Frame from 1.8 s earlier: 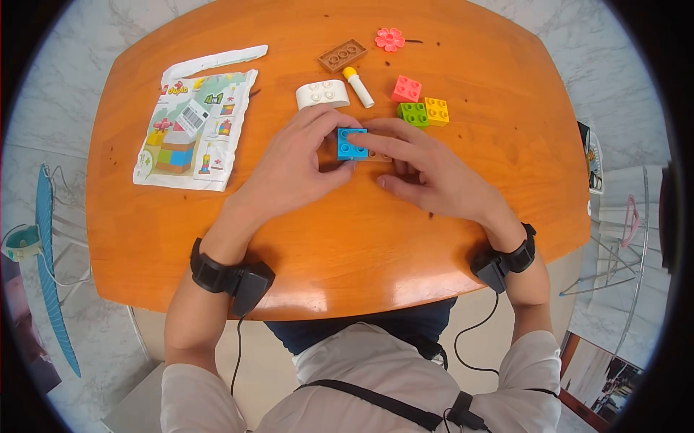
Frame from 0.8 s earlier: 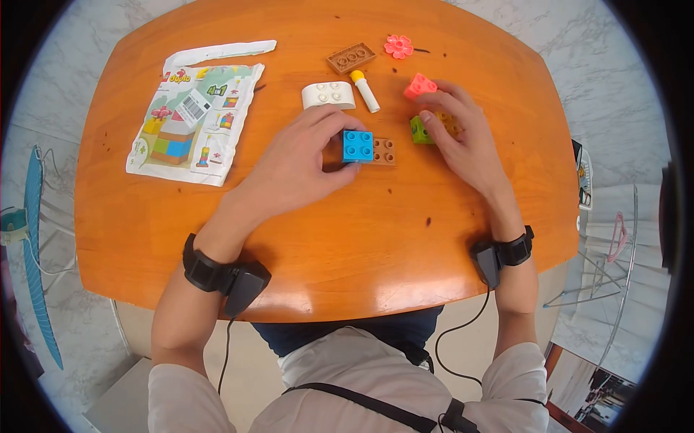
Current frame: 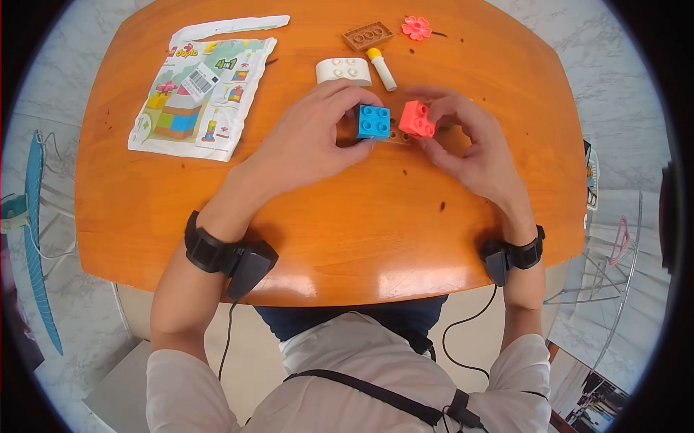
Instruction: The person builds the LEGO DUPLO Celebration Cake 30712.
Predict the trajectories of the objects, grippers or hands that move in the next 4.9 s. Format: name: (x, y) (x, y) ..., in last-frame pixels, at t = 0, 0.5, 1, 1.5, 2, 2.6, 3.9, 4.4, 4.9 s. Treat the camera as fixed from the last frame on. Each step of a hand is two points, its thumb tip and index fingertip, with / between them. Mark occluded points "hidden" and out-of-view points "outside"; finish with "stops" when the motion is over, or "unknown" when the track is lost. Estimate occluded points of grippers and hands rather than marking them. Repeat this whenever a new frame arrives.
blue square brick: (374, 122) (374, 123) (374, 121) (375, 121) (375, 125) (373, 123) (382, 131) (376, 129) (377, 139)
coral red square brick: (416, 119) (405, 128) (405, 123) (405, 123) (406, 124) (407, 125) (415, 147) (418, 136) (410, 137)
lime green square brick: (444, 107) (444, 107) (444, 107) (444, 107) (444, 107) (444, 107) (409, 122) (397, 122) (385, 122)
left hand: (364, 141)/(375, 106) (365, 141)/(376, 106) (365, 141)/(376, 106) (365, 139)/(377, 107) (363, 140)/(390, 118) (372, 140)/(389, 121) (371, 149)/(388, 95) (370, 146)/(385, 92) (375, 144)/(390, 89)
right hand: (424, 138)/(423, 116) (415, 149)/(411, 126) (430, 168)/(410, 120) (432, 163)/(412, 121) (433, 161)/(415, 123) (441, 147)/(420, 124) (427, 141)/(407, 96) (400, 146)/(413, 119) (399, 151)/(405, 118)

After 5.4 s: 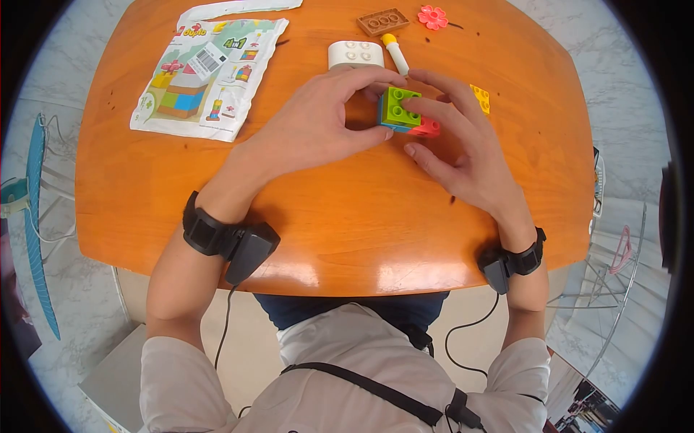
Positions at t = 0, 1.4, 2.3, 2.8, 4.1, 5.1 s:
coral red square brick: (426, 127) (431, 126) (425, 104) (425, 104) (424, 122) (423, 122)
lime green square brick: (400, 108) (405, 109) (396, 93) stops
yellow square brick: (480, 100) (480, 100) (475, 99) (468, 92) (433, 104) (430, 103)
left hand: (385, 130)/(404, 80) (381, 132)/(399, 83) (381, 117)/(388, 73) stops
right hand: (414, 146)/(404, 101) (469, 115)/(467, 80) (474, 100)/(485, 97) (476, 104)/(478, 92) (446, 130)/(441, 93) (444, 134)/(441, 105)

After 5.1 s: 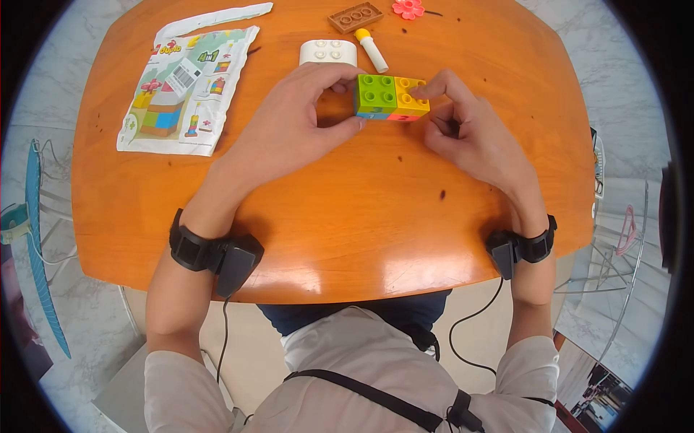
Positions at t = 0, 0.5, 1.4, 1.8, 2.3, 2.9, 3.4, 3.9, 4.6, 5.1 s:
blue square brick: (374, 116) (360, 113) hidden hidden hidden hidden hidden hidden hidden hidden
coral red square brick: (403, 117) (392, 118) (387, 127) (391, 127) (388, 127) (388, 130) (387, 129) (372, 119) (371, 102) (366, 102)
lime green square brick: (375, 94) (365, 91) (363, 102) (363, 116) (358, 115) (358, 119) (353, 118) (331, 111) (329, 96) (326, 97)
yellow square brick: (411, 96) (403, 97) (397, 105) (397, 118) (394, 121) (394, 124) (393, 124) (375, 112) (374, 93) (369, 95)
brown flat plate: (356, 17) (356, 17) outside (379, 89) (382, 95) (384, 102) (382, 101) (360, 89) (358, 72) (335, 79)
white rounded brick: (327, 52) (327, 52) (327, 52) (327, 52) (327, 52) (327, 52) (327, 52) (327, 52) (396, 20) (365, 58)
left hand: (356, 120)/(362, 72) (363, 124)/(370, 70) (364, 127)/(353, 86) (365, 125)/(355, 77) (359, 123)/(366, 65) (353, 126)/(362, 93) (359, 127)/(357, 95) (346, 112)/(328, 87) (349, 97)/(335, 59) (349, 97)/(341, 32)
right hand: (428, 127)/(421, 97) (416, 130)/(407, 101) outside (415, 110)/(404, 77) (418, 138)/(409, 95) (410, 139)/(411, 105) (405, 140)/(411, 104) (405, 42)/(412, 34) (418, 34)/(427, 8) (384, 72)/(391, 41)

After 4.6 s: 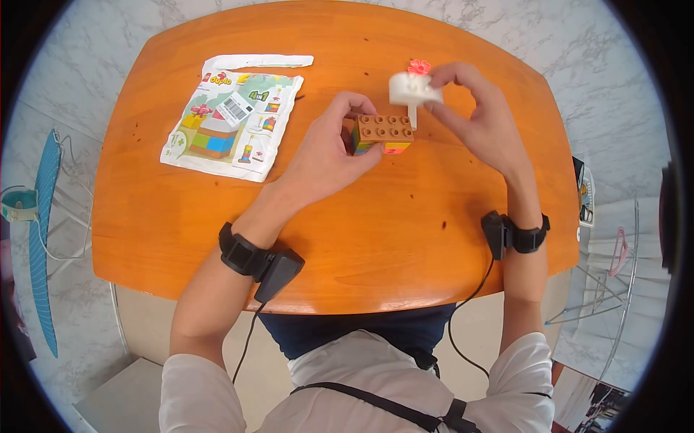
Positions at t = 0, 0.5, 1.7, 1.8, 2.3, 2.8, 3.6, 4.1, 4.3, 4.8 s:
brown flat plate: (385, 128) (368, 132) (388, 142) (389, 142) (391, 143) (394, 143) (396, 144) (398, 144) (397, 144) hidden
white rounded brick: (415, 89) (392, 118) (389, 123) (389, 121) (390, 124) (393, 124) stops
left hand: (378, 147)/(369, 116) (378, 146)/(375, 95) (376, 143)/(375, 102) (377, 146)/(376, 103) (377, 145)/(376, 104) (377, 145)/(377, 105) (380, 145)/(376, 104) (383, 145)/(376, 114) (381, 145)/(373, 115) (387, 149)/(380, 115)
right hand: (430, 102)/(438, 82) (407, 131)/(413, 108) (414, 136)/(402, 116) (413, 133)/(403, 114) (425, 149)/(403, 117) (433, 154)/(410, 125) (427, 150)/(408, 122) (432, 146)/(416, 128) (449, 94)/(441, 83) (420, 73)/(417, 61)

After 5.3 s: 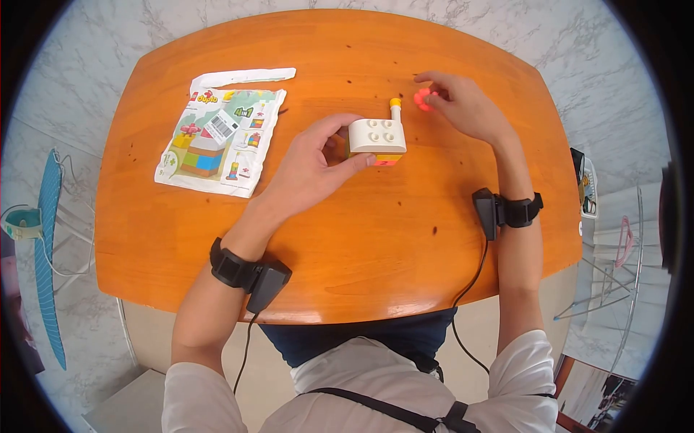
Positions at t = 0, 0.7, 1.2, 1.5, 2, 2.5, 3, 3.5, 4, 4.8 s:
coral red square brick: (384, 163) (385, 163) (385, 163) (384, 164) (368, 139) (374, 146) stops
yellow square brick: (388, 158) (389, 158) (389, 158) (389, 159) (371, 133) (377, 140) (377, 140) (377, 140) (377, 140) (372, 133)
brown flat plate: hidden (381, 154) (381, 154) (382, 154) (360, 129) (367, 136) (367, 136) (367, 136) (367, 136) (358, 120)
white rounded brick: (377, 135) (374, 138) (374, 140) (375, 140) (355, 119) (362, 125) (362, 126) (362, 126) (362, 126) (360, 108)
pink flower piece: (425, 100) (390, 124) (384, 126) (384, 127) (359, 102) (368, 109) (368, 109) (368, 109) (367, 110) (363, 90)
white toy candle with yellow flame: (396, 111) hidden hidden hidden (397, 119) (402, 74) (379, 87) (377, 88) (378, 83) (366, 59)
left hand: (369, 158)/(362, 123) (371, 157)/(365, 122) (370, 159)/(363, 123) (371, 159)/(364, 122) (354, 139)/(341, 106) (358, 145)/(346, 111) (359, 145)/(347, 111) (358, 144)/(347, 110) (359, 146)/(349, 111) (351, 133)/(336, 99)
right hand: (428, 95)/(424, 85) (393, 104)/(374, 106) (389, 111)/(375, 110) (387, 110)/(377, 111) (398, 110)/(397, 100) (414, 70)/(411, 36) (392, 82)/(384, 61) (380, 97)/(365, 62) (377, 102)/(362, 60) (373, 120)/(364, 80)

